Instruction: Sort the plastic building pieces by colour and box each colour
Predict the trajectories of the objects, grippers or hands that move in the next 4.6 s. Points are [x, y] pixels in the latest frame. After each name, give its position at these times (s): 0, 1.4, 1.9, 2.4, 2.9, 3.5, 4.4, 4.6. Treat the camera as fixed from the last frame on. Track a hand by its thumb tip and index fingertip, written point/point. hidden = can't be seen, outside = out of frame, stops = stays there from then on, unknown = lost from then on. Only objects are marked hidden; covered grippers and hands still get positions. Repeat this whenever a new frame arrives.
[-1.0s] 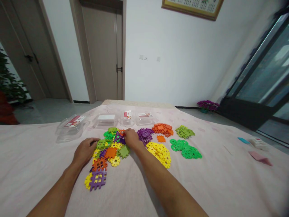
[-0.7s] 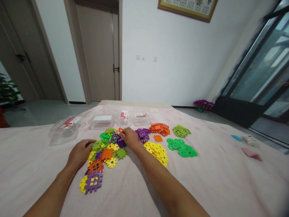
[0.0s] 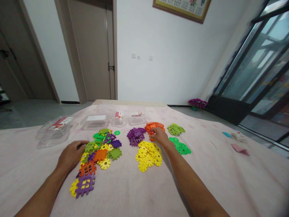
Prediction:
solid orange square piece: [100, 156] [100, 153] [142, 127] [149, 127] hidden hidden hidden hidden
orange window piece: [88, 169] [88, 169] [88, 169] [88, 169] [88, 169] [93, 166] [152, 127] [155, 127]
right hand: [152, 137]/[152, 132] [101, 155]/[100, 147] [145, 127]/[143, 125] [150, 127]/[149, 122] [92, 169]/[90, 161] [101, 162]/[95, 158] [154, 127]/[153, 125] [156, 126]/[157, 122]

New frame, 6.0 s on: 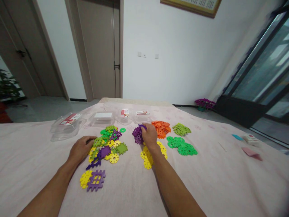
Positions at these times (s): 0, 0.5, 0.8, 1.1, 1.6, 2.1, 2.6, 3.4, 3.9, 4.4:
solid purple square piece: [105, 152] [103, 152] [101, 155] [105, 146] [139, 129] hidden hidden hidden hidden hidden
purple openwork piece: [116, 135] [116, 135] [116, 135] [116, 135] [116, 135] [116, 135] [113, 136] [122, 130] [129, 126] [141, 129]
dark purple triangle piece: [95, 163] [95, 163] [92, 156] [95, 155] [99, 155] stops
right hand: [143, 127]/[142, 124] [105, 156]/[101, 146] [103, 160]/[100, 156] [110, 149]/[107, 147] [143, 130]/[139, 125] [124, 135]/[122, 131] [115, 135]/[117, 135] unknown

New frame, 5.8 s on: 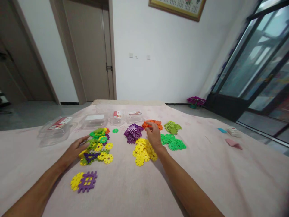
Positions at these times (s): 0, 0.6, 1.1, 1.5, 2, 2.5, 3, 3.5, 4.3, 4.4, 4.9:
purple window piece: [88, 181] [96, 162] [96, 166] stops
heap of mixed-colour pieces: hidden [97, 146] [97, 149] [96, 152] [97, 153] [96, 153] [92, 152] stops
right hand: [148, 129]/[147, 123] [115, 147]/[113, 140] [117, 147]/[114, 141] [118, 147]/[114, 141] [120, 146]/[115, 140] [121, 146]/[118, 138] [113, 146]/[114, 144] [117, 144]/[116, 143] [129, 142]/[126, 141] [119, 152]/[116, 149] [112, 158]/[112, 153]

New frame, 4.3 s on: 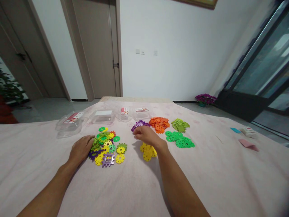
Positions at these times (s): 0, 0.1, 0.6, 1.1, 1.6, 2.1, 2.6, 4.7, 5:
yellow flower piece: [121, 150] [121, 150] [120, 149] [148, 138] hidden hidden hidden hidden hidden
yellow flower piece: [120, 159] [120, 159] [120, 159] [120, 159] [120, 159] [119, 158] [147, 139] hidden hidden
lime green square piece: [123, 146] [123, 146] [123, 146] [123, 146] [123, 146] [123, 146] [123, 146] [181, 125] [188, 130]
right hand: [137, 138]/[134, 137] [128, 146]/[125, 143] [121, 152]/[121, 147] [149, 134]/[148, 136] [126, 153]/[124, 150] [121, 161]/[119, 155] [151, 137]/[148, 138] [173, 126]/[175, 121] [164, 124]/[163, 120]

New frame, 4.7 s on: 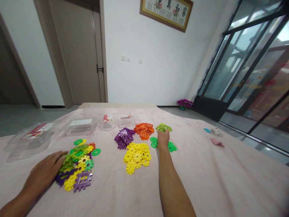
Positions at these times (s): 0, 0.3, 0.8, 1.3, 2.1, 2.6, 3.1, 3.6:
lime green square piece: [163, 130] [169, 134] stops
round green piece: [96, 153] [96, 153] [96, 151] [99, 157] [140, 137] hidden hidden hidden
green flower piece: [89, 165] [89, 165] [89, 165] [89, 165] [89, 165] [89, 165] [89, 164] [103, 150]
right hand: [157, 131]/[158, 126] [147, 130]/[147, 125] [99, 159]/[93, 150] [99, 159]/[98, 156] [141, 135]/[138, 136] [128, 140]/[125, 140] [90, 164]/[95, 163] [107, 148]/[107, 148]

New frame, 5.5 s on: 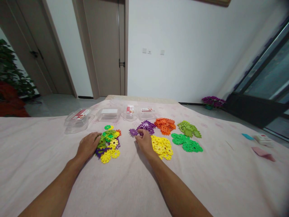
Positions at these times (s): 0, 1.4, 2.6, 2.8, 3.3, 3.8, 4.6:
heap of mixed-colour pieces: [108, 144] [108, 144] [111, 144] stops
left hand: [100, 136]/[102, 135] [103, 137]/[104, 134] [115, 131]/[117, 128] [117, 135]/[119, 132] [104, 138]/[106, 136] [105, 139]/[108, 137] [106, 139]/[109, 137]

